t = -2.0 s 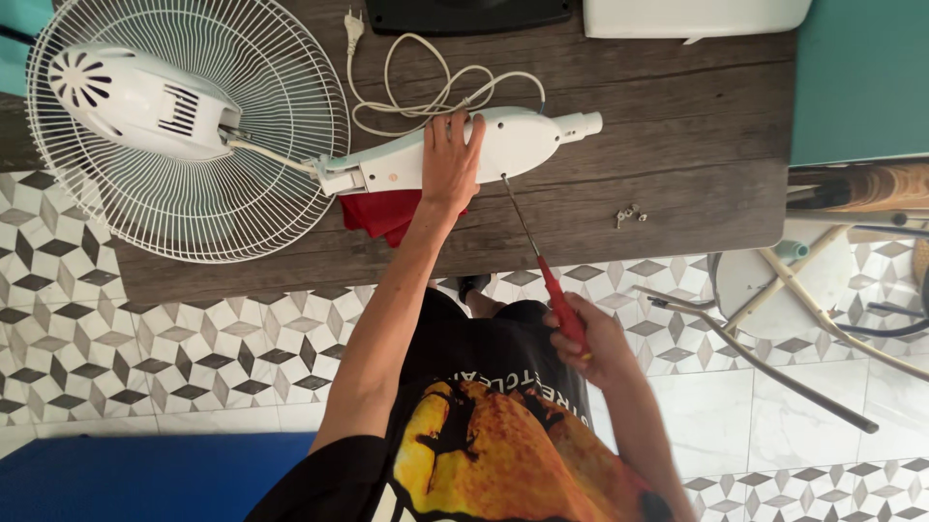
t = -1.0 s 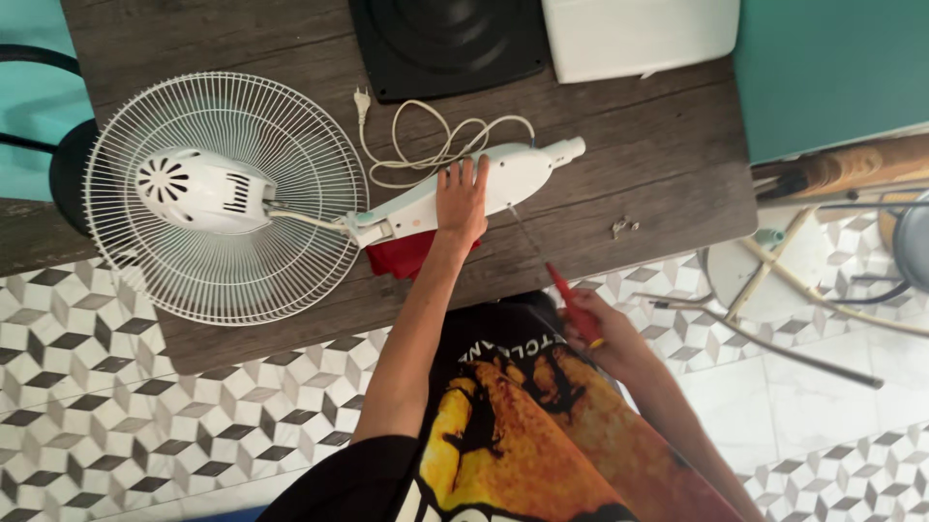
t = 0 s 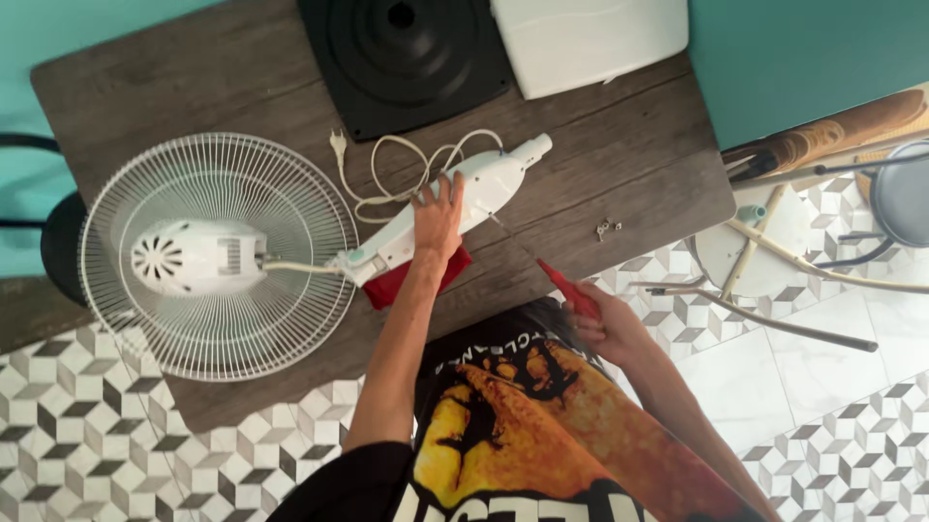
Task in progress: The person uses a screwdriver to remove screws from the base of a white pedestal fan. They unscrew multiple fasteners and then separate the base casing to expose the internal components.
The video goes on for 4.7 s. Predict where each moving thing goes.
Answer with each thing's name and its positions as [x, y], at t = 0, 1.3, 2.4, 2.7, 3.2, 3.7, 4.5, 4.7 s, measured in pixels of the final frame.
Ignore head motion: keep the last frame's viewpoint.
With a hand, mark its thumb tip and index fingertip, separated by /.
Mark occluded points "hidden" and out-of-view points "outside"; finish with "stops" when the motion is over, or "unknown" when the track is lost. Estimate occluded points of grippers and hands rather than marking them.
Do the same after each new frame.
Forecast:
right hand: [582, 281]/[573, 286] [592, 294]/[574, 297] [569, 322]/[587, 314] [592, 300]/[572, 318] [579, 310]/[572, 316] [565, 320]/[580, 310] [582, 306]/[597, 306] [574, 308]/[589, 303]

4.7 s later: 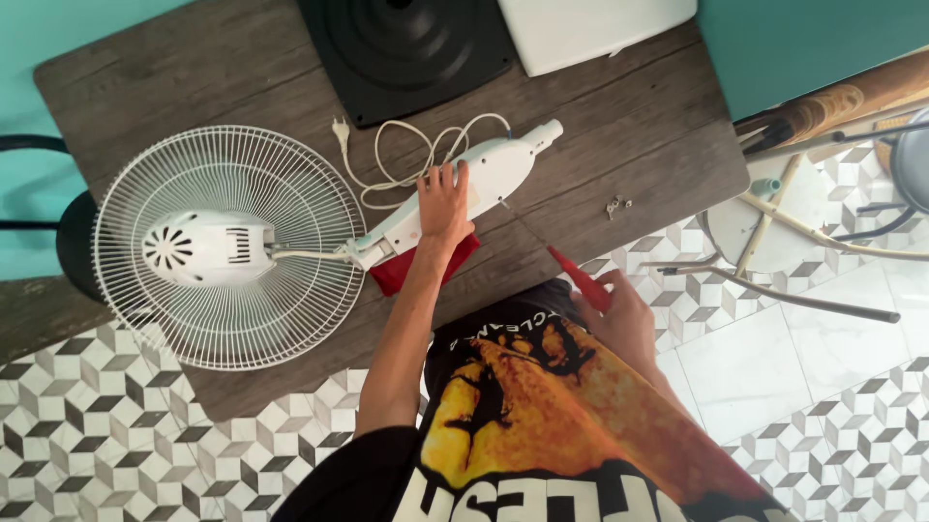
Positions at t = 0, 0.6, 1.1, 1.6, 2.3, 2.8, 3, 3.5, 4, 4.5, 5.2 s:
red-handled screwdriver: [565, 262] [563, 257] [557, 255] [552, 264] [558, 256] [567, 241] [580, 242] [532, 261] [530, 248] [529, 244] [522, 238]
left hand: [461, 220]/[460, 166] [458, 216]/[459, 165] [457, 209]/[455, 157] [461, 203]/[458, 155] [464, 210]/[461, 155] [465, 213]/[458, 153] [448, 235]/[427, 166] [423, 236]/[410, 201] [420, 229]/[400, 203] [421, 230]/[400, 210] [421, 230]/[404, 213]
right hand: [582, 297]/[598, 291] [584, 288]/[600, 294] [602, 275]/[586, 292] [565, 294]/[584, 295] [587, 279]/[589, 288] [596, 274]/[602, 249] [603, 260]/[622, 245] [562, 277]/[576, 267] [558, 267]/[573, 257] [557, 263]/[571, 250] [543, 254]/[559, 246]

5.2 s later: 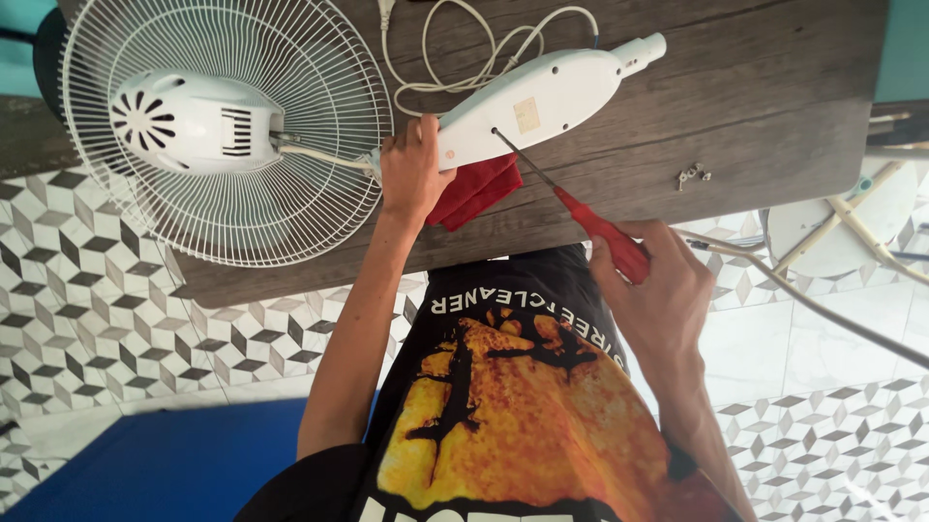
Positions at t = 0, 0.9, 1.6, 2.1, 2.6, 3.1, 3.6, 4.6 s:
white pedestal fan: [348, 161] [340, 159] [331, 150] [357, 152] stops
red-handled screwdriver: [576, 209] [564, 231] [532, 245] [565, 239] [564, 240] [572, 238] [560, 236] [554, 241]
left hand: [449, 156]/[434, 132] [454, 164]/[468, 103] [447, 158]/[459, 105] [477, 139]/[492, 100] [473, 150]/[492, 106] [474, 149]/[493, 104] [473, 148]/[491, 108] [471, 140]/[490, 107]
right hand: [598, 238]/[622, 231] [610, 262]/[569, 277] [542, 292]/[563, 295] [601, 275]/[572, 291] [573, 283]/[591, 280] [584, 290]/[599, 266] [593, 269]/[570, 283] [581, 272]/[565, 277]

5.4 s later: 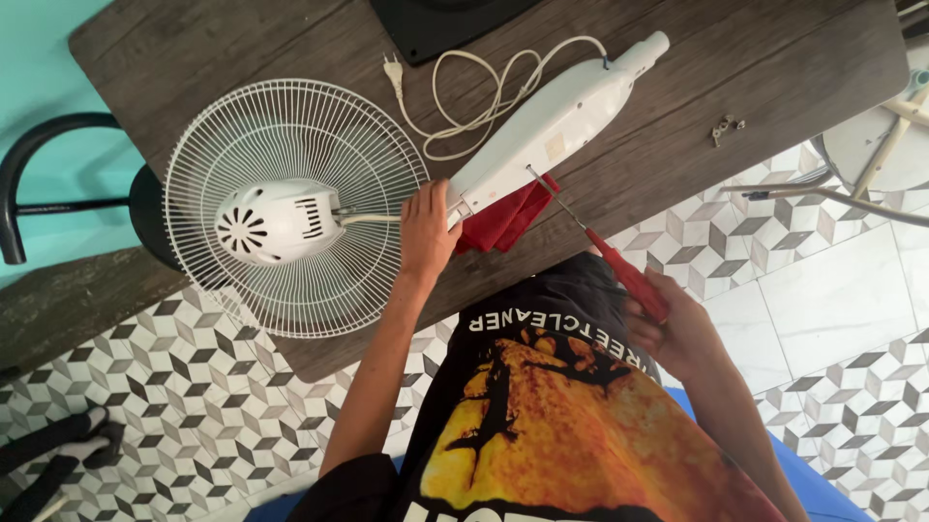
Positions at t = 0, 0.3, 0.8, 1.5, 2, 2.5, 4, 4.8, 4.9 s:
red-handled screwdriver: [602, 246] [606, 239] [590, 231] [587, 197] [568, 185] [574, 159] [697, 215] [638, 175] [641, 168]
left hand: [461, 220]/[446, 176] [458, 218]/[454, 184] [464, 205]/[454, 170] [463, 200]/[450, 164] [491, 174]/[476, 132] [495, 174]/[483, 136] [520, 156]/[494, 116] [555, 101]/[529, 72] [567, 93]/[542, 70]
right hand: [655, 272]/[633, 285] [637, 268]/[633, 260] [621, 260]/[630, 236] [605, 225]/[622, 199] [585, 183]/[621, 183] [566, 169]/[590, 141] [679, 106]/[699, 91] [601, 93]/[603, 120] [605, 94]/[605, 118]

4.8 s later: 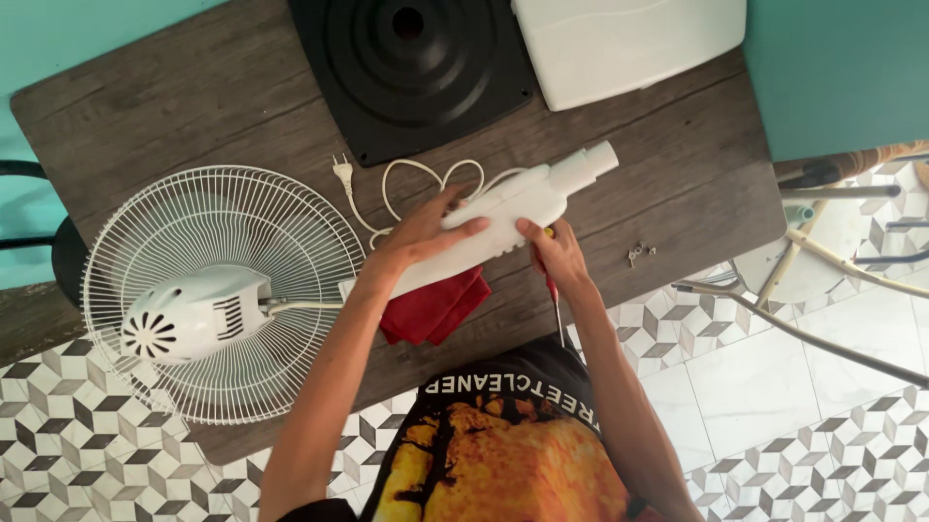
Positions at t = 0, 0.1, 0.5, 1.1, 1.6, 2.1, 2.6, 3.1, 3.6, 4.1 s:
white pedestal fan: [334, 302] [333, 297] [343, 293] [345, 293] [342, 289] [347, 313] [358, 311] [362, 291] [359, 287] [355, 284]
red-handled screwdriver: [552, 284] [554, 280] [556, 274] [575, 270] [575, 272] [635, 295] [635, 275] [568, 225] [547, 198] [540, 195]
left hand: [485, 223]/[467, 188] [496, 218]/[479, 187] [506, 209]/[494, 191] [552, 217]/[547, 179] [548, 237]/[532, 182] [527, 257]/[487, 188] [528, 229]/[473, 169] [521, 209]/[454, 155] [513, 199]/[441, 154] [513, 205]/[439, 151]
right hand: [525, 216]/[527, 233] [527, 218]/[528, 233] [540, 221]/[541, 229] [568, 209]/[562, 204] [579, 221]/[568, 215] [651, 234]/[649, 240] [635, 200]/[633, 206] [525, 160]/[532, 167] [513, 146]/[515, 155] [513, 146]/[518, 154]

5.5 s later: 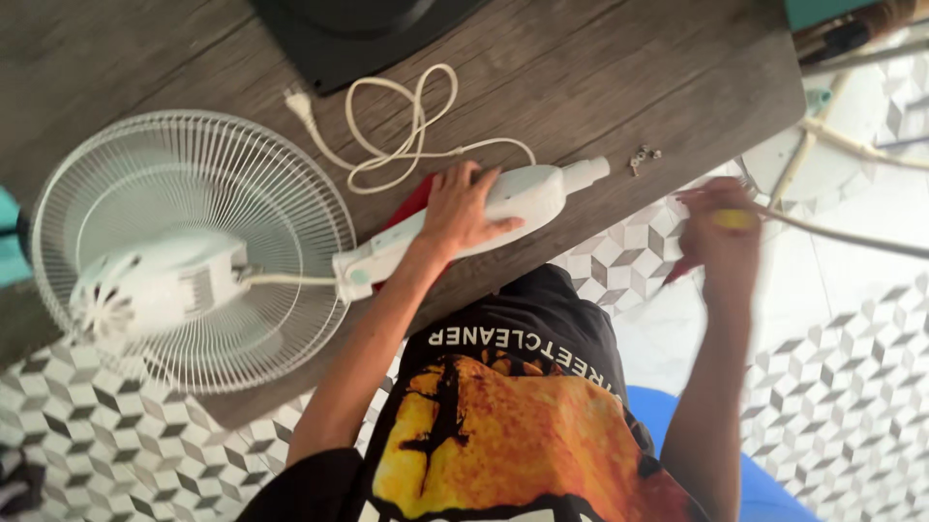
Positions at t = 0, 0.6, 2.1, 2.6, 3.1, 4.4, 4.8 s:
white pedestal fan: [319, 280] [369, 230] [336, 208] [332, 207] [331, 207] [323, 209] [331, 214]
red-handled screwdriver: [682, 267] [650, 226] [683, 240] [671, 228] [649, 231] [650, 218] [626, 272]
left hand: [520, 225]/[491, 169] [439, 244]/[448, 206] [542, 229]/[554, 175] [541, 227]/[553, 173] [541, 226]/[552, 172] [533, 215]/[547, 164] [539, 223]/[545, 166]
right hand: [692, 210]/[692, 191] [575, 241]/[586, 193] [768, 220]/[756, 249] [745, 206]/[731, 235] [695, 221]/[685, 244] [693, 260]/[666, 232] [634, 304]/[645, 288]

